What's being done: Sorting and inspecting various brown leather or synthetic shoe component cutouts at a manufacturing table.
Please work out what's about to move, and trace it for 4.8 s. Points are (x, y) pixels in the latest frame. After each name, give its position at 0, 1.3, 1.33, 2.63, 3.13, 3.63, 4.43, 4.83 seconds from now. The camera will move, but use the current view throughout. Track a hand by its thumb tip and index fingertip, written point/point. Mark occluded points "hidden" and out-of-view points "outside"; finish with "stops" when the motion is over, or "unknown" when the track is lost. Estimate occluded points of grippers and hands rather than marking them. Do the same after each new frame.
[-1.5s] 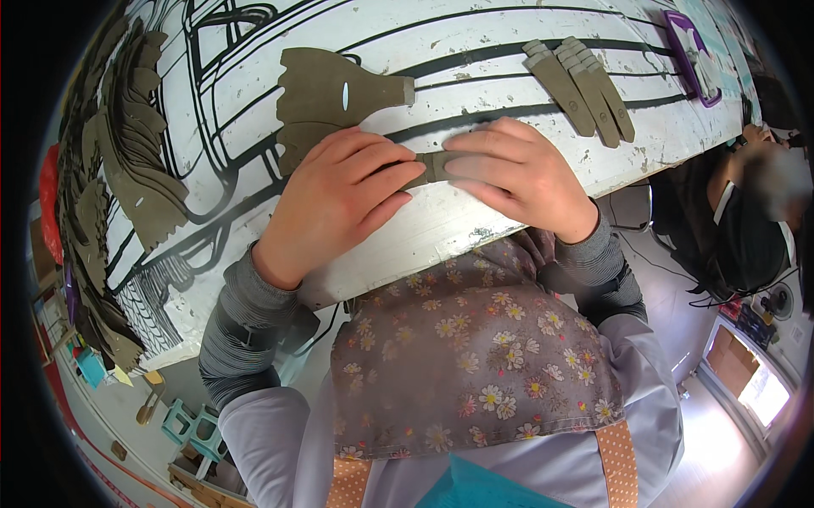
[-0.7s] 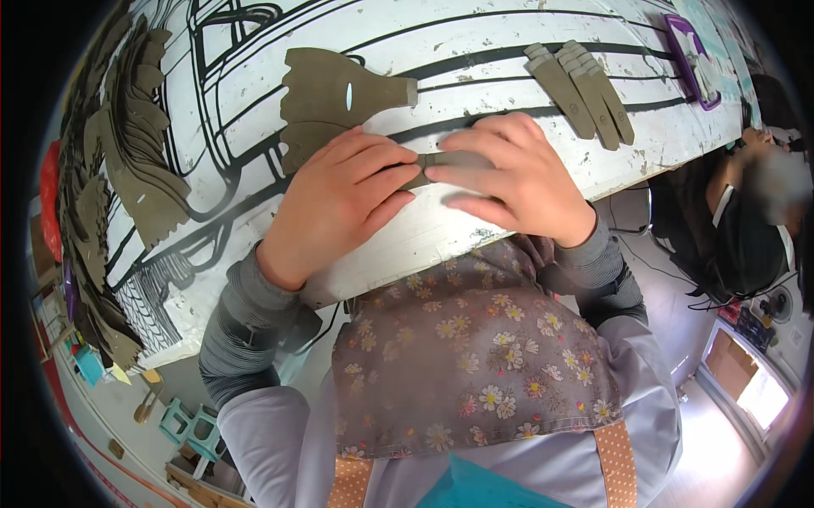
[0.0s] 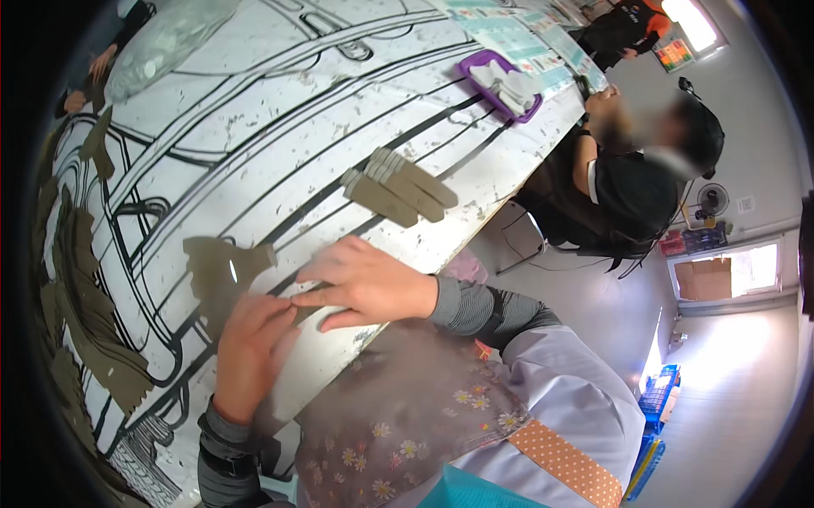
brown fan-shaped cutout with attached strip: (280, 320) (278, 321) (279, 321) (283, 315) (277, 320) (233, 265) hidden hidden
left hand: (294, 335)/(291, 315) (299, 333)/(294, 315) (299, 333)/(293, 315) (295, 329)/(292, 311) (294, 326)/(281, 302) (232, 289)/(216, 279) (212, 278)/(210, 271) (213, 275)/(212, 270)
right hand: (330, 329)/(302, 304) (333, 334)/(302, 301) (334, 335)/(302, 300) (348, 348)/(317, 312) (339, 287)/(331, 264) (219, 198)/(191, 174) unknown

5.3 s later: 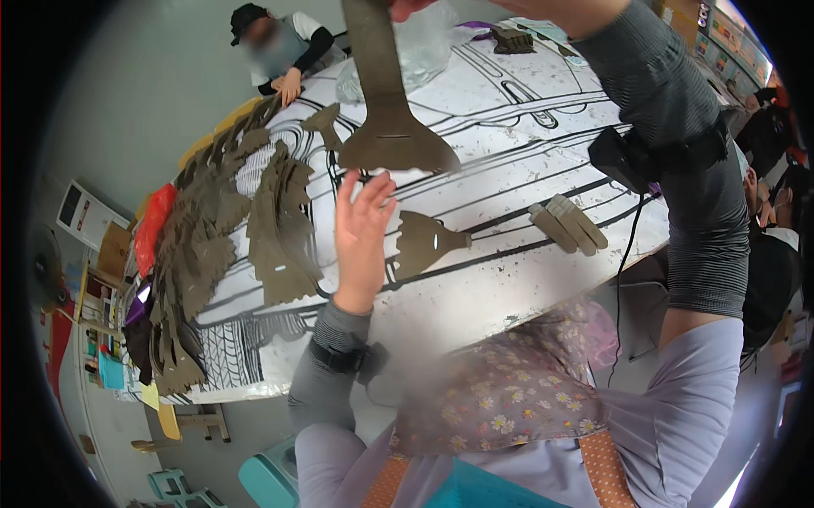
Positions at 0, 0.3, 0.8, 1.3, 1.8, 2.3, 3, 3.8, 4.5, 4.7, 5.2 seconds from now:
brown fan-shaped cutout with attached strip: (389, 121) (456, 237) (454, 301) (448, 300) (445, 299) (447, 299) (455, 299) (439, 256) (419, 82) (406, 72) (417, 213)
left hand: (374, 203)/(354, 170) (371, 237)/(382, 225) (447, 316)/(456, 298) (447, 323)/(460, 303) (447, 324)/(459, 302) (448, 329)/(464, 306) (448, 325)/(465, 298) (420, 286)/(409, 274) (373, 245)/(373, 239) (364, 244)/(364, 237) (403, 178)/(394, 175)
right hand: outside (541, 130)/(534, 123) (486, 303)/(482, 288) (483, 307)/(484, 300) (486, 309)/(483, 299) (482, 305)/(487, 300) (502, 301)/(502, 279) (460, 176)/(464, 158) outside outside (390, 57)/(371, 28)

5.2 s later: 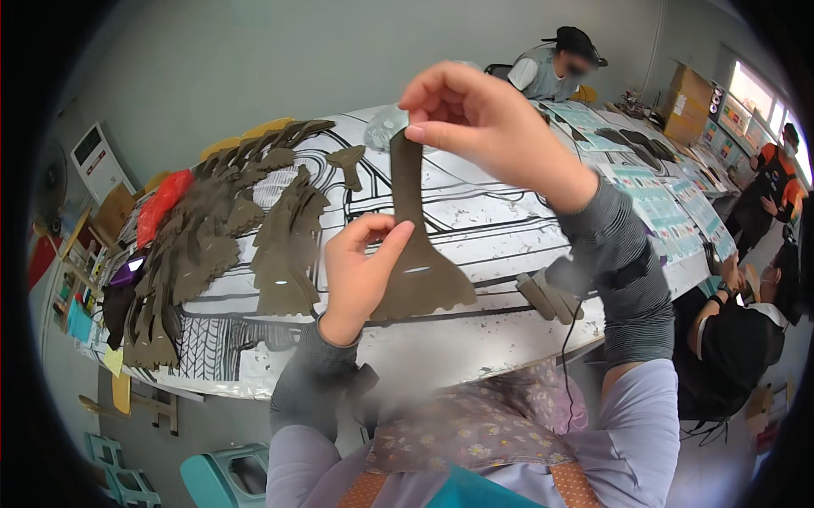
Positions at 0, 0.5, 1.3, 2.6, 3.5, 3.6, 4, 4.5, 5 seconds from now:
brown fan-shaped cutout with attached strip: (415, 254) (438, 307) (284, 253) stops
brown fan-shaped cutout with slit: (423, 290) (423, 290) (423, 290) (424, 308) (446, 323) stops
narrow brown leather strip: hidden hidden (537, 289) (537, 289) (540, 286) (538, 284) (472, 290) (417, 290) (379, 289)
left hand: (405, 230)/(398, 228) (424, 315)/(416, 312) (269, 254)/(250, 234) (437, 317)/(440, 300) (462, 331)/(469, 315) (463, 329)/(468, 313) (458, 298)/(472, 294) (387, 282)/(389, 287) (372, 298)/(368, 278)
right hand: (413, 134)/(403, 109) (435, 315)/(436, 307) (539, 323)/(537, 317) (546, 314)/(551, 303) (539, 301)/(535, 288) (539, 298)/(538, 287) (465, 322)/(466, 301) (612, 162)/(605, 164) (601, 168)/(595, 171)

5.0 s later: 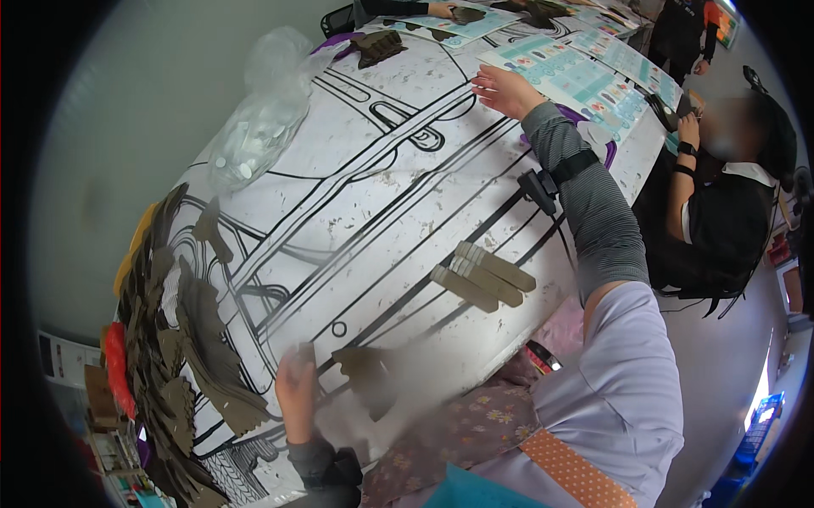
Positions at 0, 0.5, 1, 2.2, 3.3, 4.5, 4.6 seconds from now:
narrow brown leather strip: (307, 358) (302, 359) (307, 359) (294, 376) hidden hidden hidden
stack of brown fan-shaped cutouts: hidden hidden outside (350, 30) (379, 55) (334, 247) (337, 247)
left hand: (309, 366)/(293, 347) (294, 353)/(281, 339) (300, 356)/(290, 341) (286, 371)/(280, 363) (285, 345)/(257, 329) (287, 235)/(301, 220) (288, 232)/(304, 220)
right hand: (480, 66)/(475, 72) (484, 103)/(474, 105) (480, 86)/(467, 87) (403, 11)/(376, 42) (420, 35)/(411, 38) (406, 212)/(395, 186) (389, 230)/(389, 196)

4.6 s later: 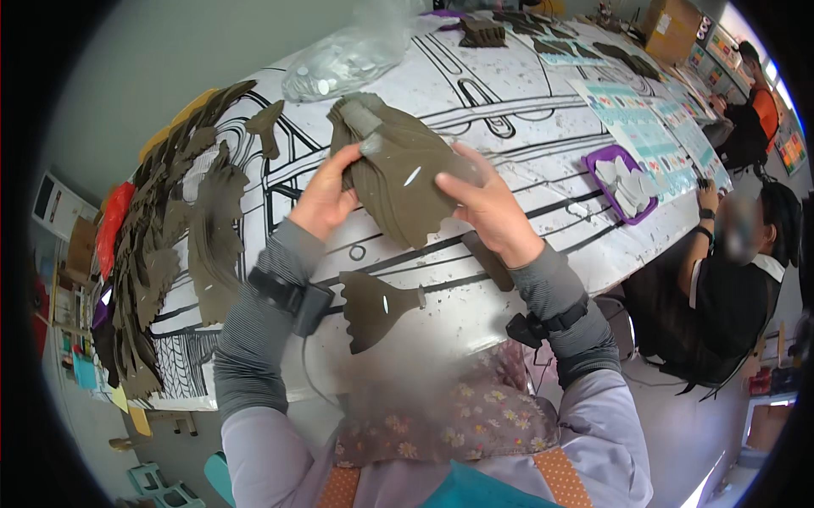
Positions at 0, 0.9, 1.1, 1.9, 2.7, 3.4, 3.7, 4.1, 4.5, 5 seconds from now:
stack of brown fan-shaped cutouts: (398, 169) (395, 179) (396, 178) (400, 181) (399, 180) (385, 192) stops
left hand: (356, 142)/(372, 140) (395, 140)/(395, 139) (372, 155)/(354, 146) (382, 197)/(378, 158) (382, 198)/(378, 165) (368, 321)/(380, 288) (371, 322)/(381, 286) (366, 303)/(374, 278) (373, 303)/(381, 286) (392, 337)/(405, 302)
right hand: (453, 172)/(456, 151) (365, 204)/(352, 216) (355, 212)/(347, 226) (404, 175)/(413, 165) (405, 209)/(408, 189) (532, 261)/(535, 258) (539, 252)/(543, 249) (524, 262)/(528, 258) (500, 270)/(506, 260) (482, 261)/(486, 245)

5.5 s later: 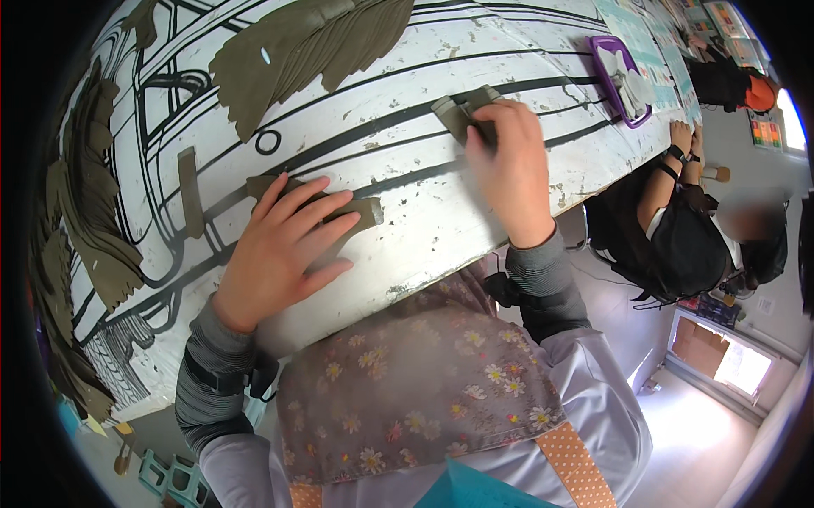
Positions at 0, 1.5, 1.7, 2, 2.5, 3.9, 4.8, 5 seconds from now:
brown fan-shaped cutout with slit: (318, 222) (318, 221) (318, 221) (318, 221) (318, 220) (321, 229) (368, 129) (350, 154)
narrow brown leather strip: (486, 124) (420, 206) (420, 206) (419, 206) (419, 204) (404, 187) outside outside
right hand: (478, 129)/(483, 118) (405, 230)/(402, 212) (406, 228)/(402, 213) (407, 229)/(402, 215) (409, 229)/(400, 217) (416, 253)/(410, 216) (378, 58)/(406, 36) (366, 60)/(386, 42)

